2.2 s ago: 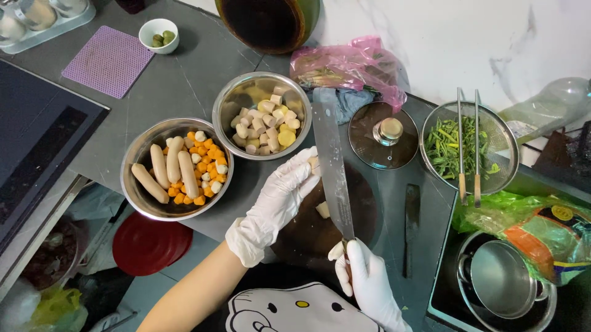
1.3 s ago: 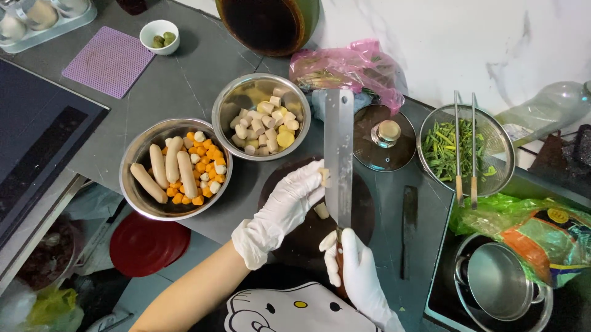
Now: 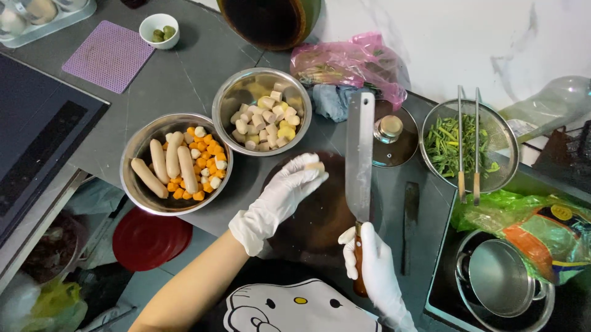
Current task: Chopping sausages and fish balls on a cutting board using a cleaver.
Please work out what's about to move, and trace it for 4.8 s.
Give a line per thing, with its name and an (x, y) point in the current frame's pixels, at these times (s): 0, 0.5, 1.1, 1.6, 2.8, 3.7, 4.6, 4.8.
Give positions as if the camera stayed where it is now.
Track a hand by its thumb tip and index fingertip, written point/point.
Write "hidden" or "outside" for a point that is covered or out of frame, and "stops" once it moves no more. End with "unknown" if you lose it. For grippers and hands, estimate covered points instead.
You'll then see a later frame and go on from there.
cleaver with wooden handle: (359, 168) (340, 174) (348, 162) (347, 165) (353, 171) (337, 176) (358, 154) (390, 140)
short sausage piece: (315, 168) (320, 163) (328, 172) (327, 177) (331, 162) (317, 152) (336, 167) hidden
left hand: (312, 175)/(316, 163) (308, 168)/(319, 152) (316, 179)/(328, 165) (319, 181)/(332, 167) (319, 163)/(327, 151) (302, 153)/(309, 141) (325, 169)/(335, 163) (288, 140)/(292, 136)
right hand: (366, 225)/(343, 242) (350, 236)/(332, 250) (353, 222)/(332, 239) (357, 225)/(330, 245) (362, 233)/(338, 248) (352, 236)/(336, 258) (365, 214)/(334, 235) (385, 204)/(349, 219)

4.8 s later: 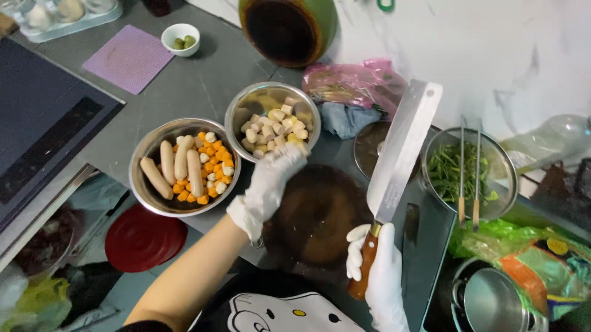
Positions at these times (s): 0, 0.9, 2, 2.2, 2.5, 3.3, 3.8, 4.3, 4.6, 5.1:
cleaver with wooden handle: (397, 164) (321, 186) (302, 167) (299, 174) (293, 178) (288, 181) (285, 189) (301, 200) (339, 228) (333, 257)
curved pale sausage: (178, 159) (178, 159) (183, 165) (167, 159) (189, 179) (187, 193) (187, 194) (221, 187) (307, 226) (304, 228)
whole pale sausage: (195, 172) (195, 172) (172, 176) (153, 171) (175, 190) stops
left hand: (299, 156)/(302, 152) (158, 177)/(161, 168) (168, 187)/(169, 159) (153, 183)/(154, 155) (164, 203)/(172, 167) (148, 191)/(147, 173) (180, 196)/(166, 188) (224, 198)/(225, 184) (296, 236)/(296, 225) (296, 244)/(292, 228)
right hand: (390, 225)/(353, 237) (325, 232)/(306, 250) (299, 220)/(280, 236) (297, 225)/(282, 240) (293, 228)/(280, 243) (290, 233)/(277, 246) (288, 238)/(274, 250) (299, 254)/(287, 259) (319, 285)/(319, 285) (342, 315)/(346, 316)

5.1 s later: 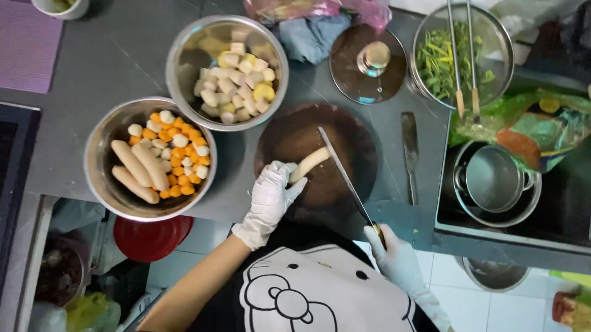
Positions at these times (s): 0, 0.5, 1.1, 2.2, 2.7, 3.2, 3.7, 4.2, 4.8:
cleaver with wooden handle: (347, 182) (340, 192) (321, 166) (333, 197) (323, 183) (336, 200) (303, 179) (328, 198) (324, 178)
curved pale sausage: (308, 163) (308, 166) (307, 163) (302, 168) (297, 169) (296, 171) (295, 174) (293, 174) (273, 168)
left hand: (305, 181)/(296, 167) (302, 181)/(297, 166) (300, 179)/(296, 163) (302, 181)/(295, 171) (301, 178)/(293, 168) (301, 182)/(290, 173) (299, 184)/(292, 177) (298, 181)/(290, 174) (275, 178)/(272, 169)
right hand: (369, 233)/(373, 232) (365, 236)/(376, 236) (343, 215)/(354, 212) (363, 242)/(374, 239) (351, 226)/(362, 222) (369, 245)/(381, 241) (336, 223)/(346, 212) (359, 238)/(372, 235) (359, 221)/(362, 226)

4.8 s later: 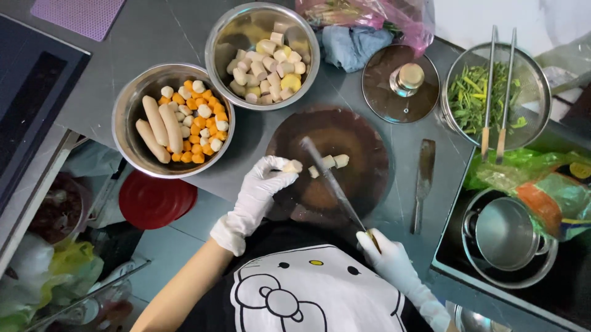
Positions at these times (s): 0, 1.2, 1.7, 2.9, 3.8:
cleaver with wooden handle: (336, 189) (340, 148) (344, 128) (343, 134) (347, 116)
curved pale sausage: (292, 167) (307, 149) (314, 149) (302, 106) (323, 133)
left hand: (293, 176)/(291, 168) (302, 161)/(311, 146) (307, 158)/(310, 142) (288, 116)/(297, 93) (317, 142)/(328, 130)
right hand: (362, 237)/(364, 243) (357, 218)/(336, 234) (364, 204)/(333, 222) (364, 206)/(342, 220) (364, 188)/(334, 214)

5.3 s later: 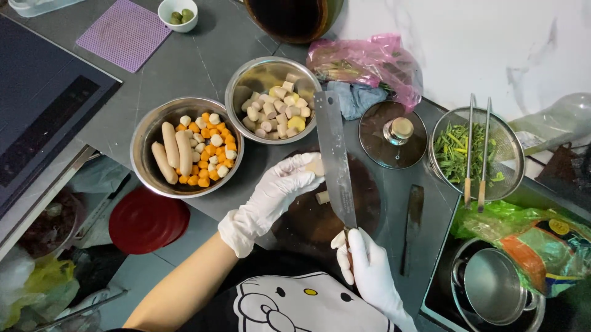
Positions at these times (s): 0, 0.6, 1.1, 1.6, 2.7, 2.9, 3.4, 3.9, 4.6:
cleaver with wooden handle: (337, 171) (332, 173) (357, 151) (344, 160) (367, 152) (384, 150) (364, 163) (348, 170) (341, 174)
short sausage piece: (315, 167) (311, 166) (325, 170) (319, 150) (336, 171) hidden hidden hidden hidden
short sausage piece: (322, 197) (322, 197) (322, 197) (322, 197) (322, 197) (322, 197) (320, 191) (325, 173) (322, 172)
left hand: (309, 176)/(318, 159) (304, 171)/(313, 159) (317, 175)/(324, 163) (308, 155)/(315, 140) (325, 170)/(334, 162) (283, 125)/(286, 115) (318, 200)/(318, 184) (319, 182)/(322, 163) (316, 176)/(321, 162)
right hand: (351, 232)/(336, 246) (344, 236)/(330, 251) (356, 218)/(335, 231) (354, 227)/(337, 240) (367, 208)/(341, 227) (380, 206)/(351, 223) (370, 215)/(345, 234) (357, 235)/(339, 248) (351, 239)/(335, 254)

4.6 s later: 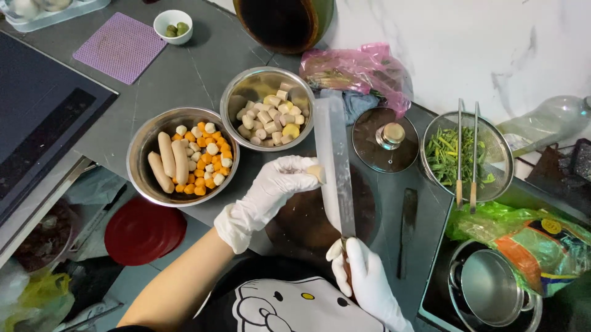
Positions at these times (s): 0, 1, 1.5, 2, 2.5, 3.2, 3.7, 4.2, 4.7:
cleaver with wooden handle: (336, 177) (345, 161) (346, 169) (343, 169) (347, 158) (381, 166) (361, 166) (353, 163) (347, 165)
short sausage piece: (316, 173) (320, 154) (320, 149) (318, 158) (331, 188) hidden hidden hidden hidden
rounded sausage end piece: (331, 201) (331, 201) (331, 201) (331, 201) (331, 201) (336, 197) (325, 160) (319, 151) (319, 154)
left hand: (311, 180)/(317, 165) (309, 163)/(311, 140) (308, 157)/(313, 136) (310, 162)/(317, 145) (322, 188)/(330, 179) (340, 205)/(339, 182) (322, 170)/(328, 153) (310, 157)/(317, 141) (310, 160)/(315, 134)
right hand: (348, 241)/(333, 257) (356, 227)/(334, 243) (361, 234)/(338, 250) (354, 233)/(337, 251) (360, 214)/(334, 236) (382, 217)/(356, 234) (368, 225)/(345, 241) (363, 227)/(340, 241) (358, 229)/(337, 242)

